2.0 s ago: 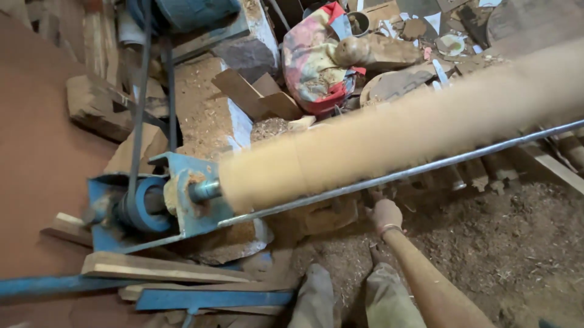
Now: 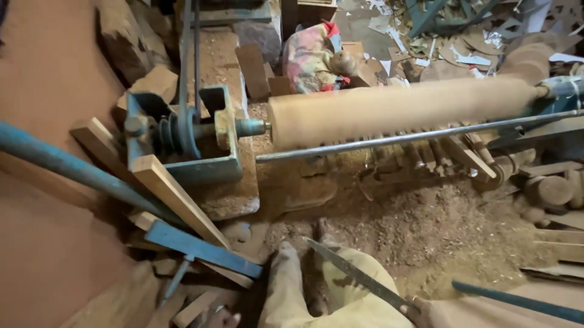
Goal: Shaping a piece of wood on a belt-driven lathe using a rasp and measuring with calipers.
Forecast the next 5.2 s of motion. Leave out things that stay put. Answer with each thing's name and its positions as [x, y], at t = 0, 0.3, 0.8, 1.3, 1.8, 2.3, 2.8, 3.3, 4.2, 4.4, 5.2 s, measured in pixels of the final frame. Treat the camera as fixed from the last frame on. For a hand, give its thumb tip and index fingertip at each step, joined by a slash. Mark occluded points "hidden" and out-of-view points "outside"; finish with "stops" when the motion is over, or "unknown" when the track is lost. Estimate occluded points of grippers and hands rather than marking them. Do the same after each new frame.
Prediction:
dark metal rasp with pointed tip: [360, 277] [342, 261] [355, 262] [362, 221] [352, 212] [353, 209] [354, 208] [356, 214] [356, 207] [355, 208] [366, 213]
right hand: [401, 307]/[403, 302] [390, 293]/[392, 290] [376, 301]/[375, 294] [363, 266]/[360, 268] [354, 254]/[363, 223] [354, 250]/[363, 218] [356, 248]/[367, 216] [360, 246]/[366, 218] [358, 242]/[371, 213] [354, 248]/[366, 219] [372, 243]/[377, 215]

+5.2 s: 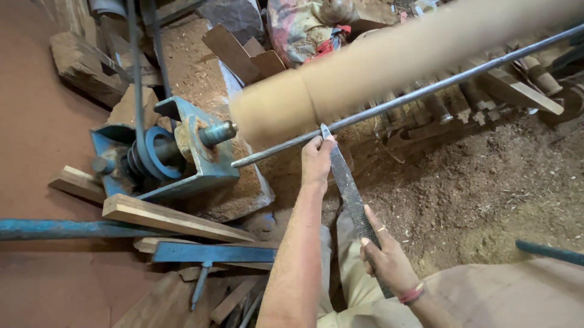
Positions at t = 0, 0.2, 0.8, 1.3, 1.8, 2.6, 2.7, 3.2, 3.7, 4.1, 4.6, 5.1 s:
dark metal rasp with pointed tip: [355, 206] [356, 204] [361, 203] [354, 209] [345, 210] [356, 206] [357, 206] [364, 203] [344, 207] [337, 205] [352, 207] [355, 204]
right hand: [362, 241]/[366, 206] [365, 239]/[368, 205] [371, 236]/[372, 201] [361, 244]/[365, 207] [347, 247]/[357, 210] [365, 240]/[369, 205] [367, 240]/[370, 204] [375, 236]/[374, 196] [347, 251]/[356, 213] [336, 248]/[351, 214] [357, 242]/[363, 206] [363, 237]/[367, 201]

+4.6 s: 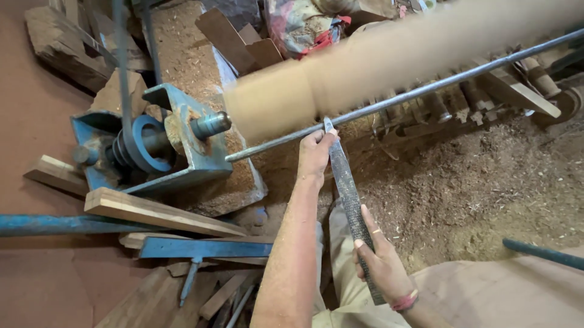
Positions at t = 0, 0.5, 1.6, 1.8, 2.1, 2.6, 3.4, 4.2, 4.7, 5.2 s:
dark metal rasp with pointed tip: [352, 207] [356, 204] [366, 200] [360, 206] [356, 205] [369, 201] [360, 199] [361, 198] [364, 201] [366, 198]
right hand: [357, 244]/[364, 207] [364, 239]/[368, 202] [377, 236]/[376, 196] [367, 242]/[368, 202] [364, 241]/[369, 202] [378, 233]/[378, 194] [371, 236]/[371, 197] [373, 235]/[373, 194] [376, 232]/[377, 197] [379, 233]/[375, 195]

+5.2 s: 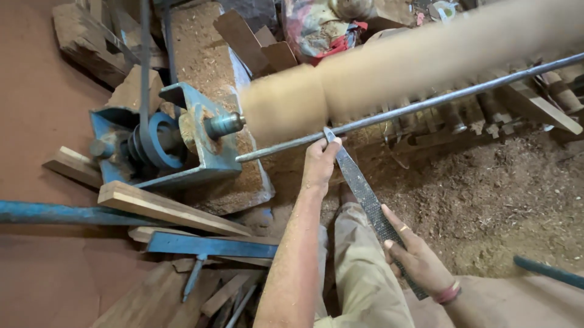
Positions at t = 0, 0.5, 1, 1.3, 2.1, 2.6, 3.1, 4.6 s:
dark metal rasp with pointed tip: [373, 210] [363, 213] [362, 213] [361, 212] [356, 213] [350, 215] [358, 212] [359, 211]
right hand: [384, 246]/[383, 207] [372, 250]/[373, 209] [369, 248]/[372, 208] [368, 248]/[371, 209] [361, 248]/[367, 210] [353, 255]/[364, 216] [364, 247]/[369, 209] [366, 246]/[371, 209]

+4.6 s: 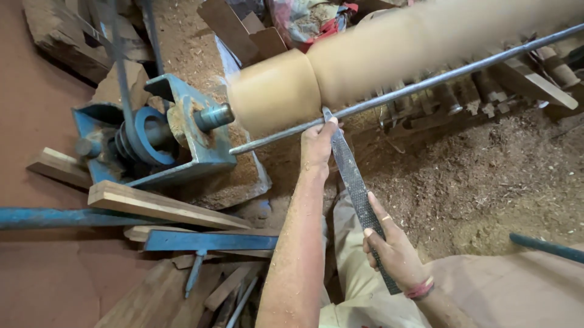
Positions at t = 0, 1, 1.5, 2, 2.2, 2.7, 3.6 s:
dark metal rasp with pointed tip: [358, 198] [369, 195] [371, 208] [375, 121] [378, 109] [372, 126] [383, 124]
left hand: [335, 119]/[341, 126] [335, 121]/[341, 132] [335, 147]/[342, 150] [286, 253]/[285, 259] stops
right hand: [366, 233]/[370, 195] [380, 227]/[381, 189] [385, 243]/[386, 206] [380, 146]/[383, 142] [368, 116]/[372, 103] [374, 146]/[384, 139] [350, 122]/[357, 123]

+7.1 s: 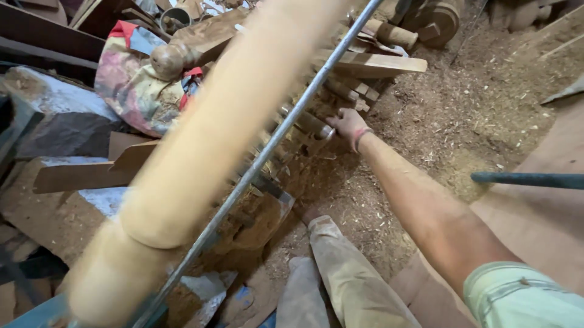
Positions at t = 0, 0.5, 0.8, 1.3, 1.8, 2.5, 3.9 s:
flat steel chisel with rounded tip: hidden [316, 108] [365, 171] [337, 301] outside outside [299, 257]
right hand: [328, 116]/[331, 118] [336, 121]/[339, 116] [395, 211]/[393, 213] outside outside [288, 325]/outside [324, 300]/[339, 293]

